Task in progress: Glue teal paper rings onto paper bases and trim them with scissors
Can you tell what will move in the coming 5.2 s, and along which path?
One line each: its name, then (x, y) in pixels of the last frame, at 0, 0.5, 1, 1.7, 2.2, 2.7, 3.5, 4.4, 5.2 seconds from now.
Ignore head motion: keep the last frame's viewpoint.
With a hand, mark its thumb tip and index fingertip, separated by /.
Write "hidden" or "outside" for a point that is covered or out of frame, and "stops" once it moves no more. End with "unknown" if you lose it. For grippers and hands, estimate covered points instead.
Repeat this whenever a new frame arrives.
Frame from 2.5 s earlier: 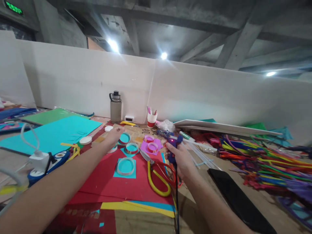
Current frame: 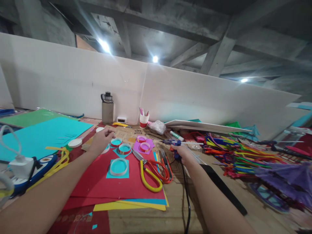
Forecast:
blue hot glue gun: (176, 145) (174, 145) (167, 145) (171, 150) stops
yellow and red handled scissors: (149, 170) (149, 170) (149, 170) (149, 170) (149, 170) (149, 170) (148, 163) (157, 147) (157, 148)
teal paper ring on base: (124, 149) (124, 149) (124, 149) (124, 149) (124, 149) (124, 149) (127, 146) (142, 150) (140, 145)
left hand: (113, 133)/(114, 135) (115, 135)/(116, 137) (116, 136)/(117, 136) (116, 135)/(117, 137) (115, 134)/(116, 135) (118, 136)/(119, 137) (125, 147)/(125, 150) (131, 151)/(137, 155) (138, 142)/(143, 141)

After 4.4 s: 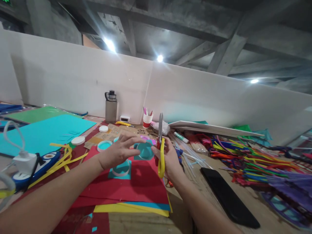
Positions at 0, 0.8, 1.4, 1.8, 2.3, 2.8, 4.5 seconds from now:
yellow and red handled scissors: (161, 148) (161, 149) (159, 149) (162, 150) (154, 157) (153, 157) hidden
teal paper ring on base: (145, 151) (143, 145) (142, 148) (133, 140) (130, 135) (132, 136) (133, 151)
left hand: (134, 151)/(140, 155) (141, 143)/(146, 141) (142, 144)/(145, 142) (132, 136)/(134, 137) (126, 130)/(129, 131) (127, 132)/(130, 131) (136, 147)/(134, 142)
right hand: (152, 148)/(158, 138) (151, 147)/(159, 139) (150, 149)/(159, 140) (154, 146)/(157, 141) (146, 157)/(147, 152) (144, 157)/(146, 156) unknown

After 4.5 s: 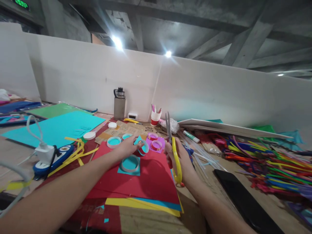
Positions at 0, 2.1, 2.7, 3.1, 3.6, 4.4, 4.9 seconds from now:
teal paper ring on base: (126, 137) (129, 134) (150, 150) (155, 143) (146, 136) stops
left hand: (144, 143)/(142, 138) (127, 131)/(125, 134) (150, 142)/(149, 141) (148, 136)/(150, 135) (141, 130)/(145, 132) stops

